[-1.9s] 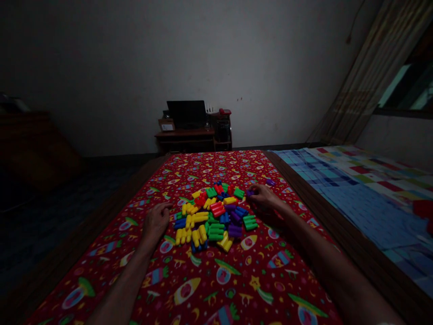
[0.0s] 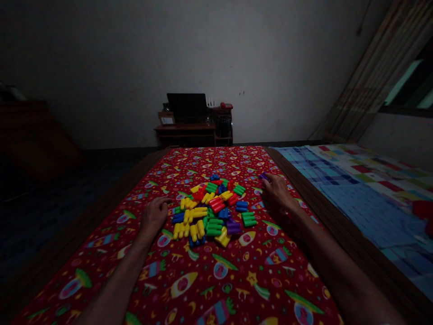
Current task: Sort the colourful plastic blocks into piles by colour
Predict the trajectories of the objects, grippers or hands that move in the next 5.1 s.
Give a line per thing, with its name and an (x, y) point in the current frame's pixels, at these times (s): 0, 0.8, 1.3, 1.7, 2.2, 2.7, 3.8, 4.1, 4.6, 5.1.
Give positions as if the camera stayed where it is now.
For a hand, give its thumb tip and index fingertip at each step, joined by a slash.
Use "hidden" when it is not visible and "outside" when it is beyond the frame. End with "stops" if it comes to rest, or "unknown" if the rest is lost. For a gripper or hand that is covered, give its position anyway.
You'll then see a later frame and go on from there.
purple plastic block: (233, 228) (262, 178) (267, 179) hidden hidden hidden hidden hidden hidden hidden
purple plastic block: hidden hidden hidden hidden hidden hidden (219, 201) (216, 196) (195, 194) (219, 192)
left hand: (165, 203)/(172, 201) (165, 204)/(172, 201) (165, 203)/(172, 201) (166, 203)/(172, 201) (165, 203)/(172, 201) (165, 203)/(172, 201) (166, 203)/(174, 201) (164, 199)/(171, 194) (196, 197)/(200, 193) (208, 209)/(208, 196)
right hand: (263, 178)/(261, 179) (260, 183)/(261, 182) (230, 221)/(233, 215) (254, 183)/(253, 185) (227, 219)/(226, 215) (262, 183)/(264, 181) (228, 205)/(226, 200) (225, 204)/(225, 200) (215, 213)/(217, 207) (220, 196)/(217, 195)

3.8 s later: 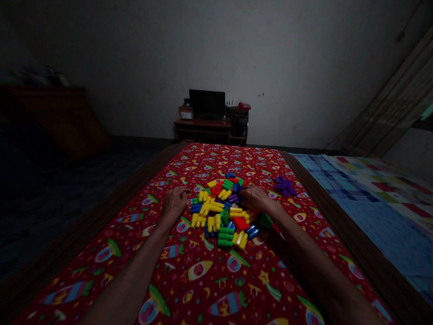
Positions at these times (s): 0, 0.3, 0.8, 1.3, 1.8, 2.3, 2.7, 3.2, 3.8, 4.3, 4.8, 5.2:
purple plastic block: (233, 199) (232, 193) (214, 189) (236, 190) hidden hidden hidden hidden hidden hidden hidden hidden
purple plastic block: hidden hidden hidden hidden (231, 204) (232, 190) (260, 175) hidden hidden hidden hidden hidden
purple plastic block: hidden hidden hidden hidden hidden hidden hidden (220, 196) (221, 199) (225, 197) (273, 179) hidden
yellow plastic block: hidden hidden hidden hidden hidden hidden hidden (212, 224) (205, 260) (216, 262) stops
left hand: (184, 193)/(191, 192) (183, 189)/(189, 186) (215, 191)/(218, 188) (224, 204)/(225, 192) (221, 201)/(225, 202) (229, 200)/(227, 200) (229, 210)/(226, 206) (216, 199)/(217, 200) (218, 205)/(222, 197) (222, 198)/(226, 187) (207, 231)/(213, 225) (212, 233)/(213, 225)
right hand: (242, 203)/(240, 199) (240, 202)/(240, 199) (230, 209)/(233, 203) (238, 193)/(234, 193) (256, 185)/(255, 187) (233, 193)/(232, 195) (261, 177)/(260, 182) (264, 179)/(259, 180) (238, 209)/(238, 213) (229, 202)/(224, 193) (277, 178)/(275, 179) (260, 179)/(256, 175)

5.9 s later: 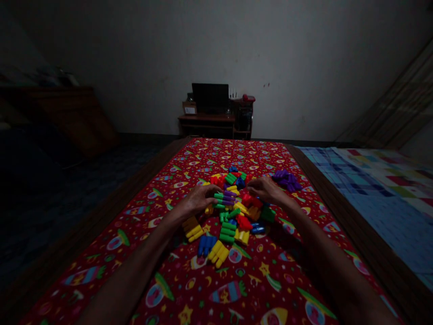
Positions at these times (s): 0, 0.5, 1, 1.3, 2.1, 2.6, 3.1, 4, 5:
purple plastic block: (229, 196) (249, 184) (292, 178) hidden hidden hidden hidden hidden hidden
left hand: (217, 202)/(222, 195) (217, 198)/(221, 193) (223, 190)/(228, 191) (226, 185)/(228, 185) (188, 180)/(192, 175) (176, 184)/(182, 178) (178, 185)/(184, 181) (179, 185)/(184, 181) (186, 178)/(191, 173)
right hand: (248, 189)/(248, 196) (250, 186)/(253, 193) (295, 171)/(290, 172) (282, 167)/(276, 172) (284, 173)/(283, 174) (268, 175)/(265, 170) (273, 178)/(275, 177) (278, 175)/(281, 175) (220, 180)/(213, 186)

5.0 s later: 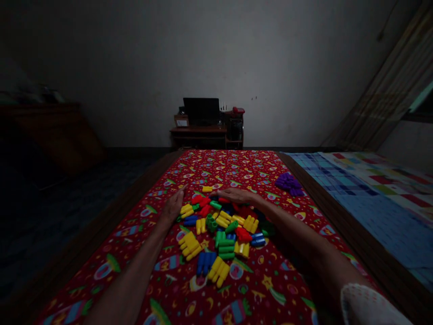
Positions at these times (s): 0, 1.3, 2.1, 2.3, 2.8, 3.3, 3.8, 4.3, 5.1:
yellow plastic block: (223, 219) (223, 219) (223, 219) (223, 219) (223, 219) (218, 217) (255, 188) stops
yellow plastic block: (251, 224) (251, 224) (251, 224) (251, 224) (251, 224) (251, 224) (251, 224) (254, 203) (258, 182)
left hand: (182, 192)/(186, 186) (186, 200)/(192, 201) (188, 205)/(193, 204) (187, 205)/(193, 204) (188, 205)/(194, 204) (187, 205)/(194, 205) (202, 202)/(208, 196) (254, 276)/(262, 271) (193, 221)/(194, 210)
right hand: (217, 191)/(210, 197) (241, 209)/(236, 211) unknown

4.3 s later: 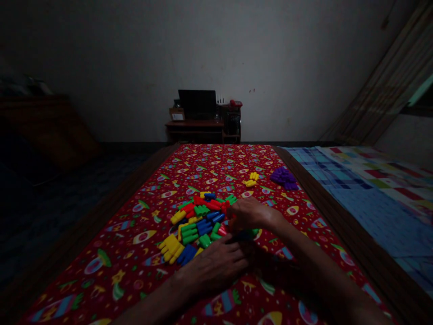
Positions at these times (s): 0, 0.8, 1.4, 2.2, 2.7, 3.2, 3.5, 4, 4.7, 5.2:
yellow plastic block: (245, 204) (252, 176) (251, 177) hidden hidden hidden hidden hidden hidden hidden
yellow plastic block: (178, 217) (180, 214) (210, 206) (255, 178) hidden hidden hidden hidden hidden hidden
yellow plastic block: (194, 220) (194, 220) (195, 215) (197, 210) (229, 184) (256, 178) hidden hidden hidden hidden
yellow plastic block: (204, 194) (204, 194) (204, 194) (204, 194) (204, 194) (207, 189) (208, 186) (229, 183) (256, 174) hidden
yellow plastic block: (167, 244) hidden hidden hidden hidden hidden hidden hidden (160, 242) (220, 194)
left hand: (244, 269)/(253, 264) (186, 215)/(187, 205) (211, 209)/(211, 193) (195, 206)/(194, 205) (199, 199)/(200, 196) (207, 192)/(207, 194) (208, 193)/(207, 192) (225, 184)/(224, 182) (163, 241)/(160, 236) (212, 208)/(211, 192)
right hand: (232, 224)/(232, 222) (259, 173)/(253, 172) (213, 216)/(201, 202) (258, 175)/(254, 169) (232, 185)/(229, 181) (260, 174)/(257, 170) (239, 184)/(233, 179) (233, 186)/(230, 181) (252, 170)/(248, 168) (225, 191)/(222, 195)

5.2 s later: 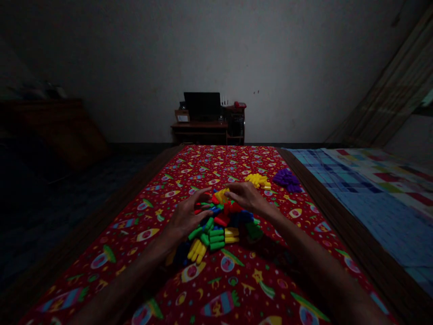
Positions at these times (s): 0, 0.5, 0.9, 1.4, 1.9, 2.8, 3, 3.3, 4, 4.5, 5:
yellow plastic block: (222, 195) (262, 189) (263, 191) hidden hidden hidden hidden hidden hidden hidden hidden
yellow plastic block: (171, 248) (172, 249) (207, 211) (258, 178) hidden hidden hidden hidden hidden hidden hidden
yellow plastic block: (197, 251) (197, 251) (197, 251) (197, 251) (197, 246) (240, 181) (259, 178) hidden hidden hidden hidden
yellow plastic block: (231, 235) (231, 235) (231, 235) (231, 235) (231, 235) (231, 235) (231, 235) (236, 231) (227, 197) (263, 180) hidden
left hand: (214, 209)/(213, 192) (177, 251)/(180, 240) (210, 207)/(207, 194) (200, 226)/(203, 220) (201, 228)/(206, 219) (208, 216)/(210, 207) (209, 230)/(216, 224) (233, 239)/(234, 232) (208, 207)/(206, 211) (191, 229)/(193, 228) unknown
right hand: (227, 193)/(224, 196) (264, 181)/(262, 177) (220, 209)/(210, 196) (261, 177)/(262, 178) (234, 192)/(233, 197) (242, 182)/(244, 187) (260, 177)/(261, 180) (253, 175)/(252, 178) (231, 196)/(231, 199) (263, 173)/(263, 175) (254, 171)/(254, 177)

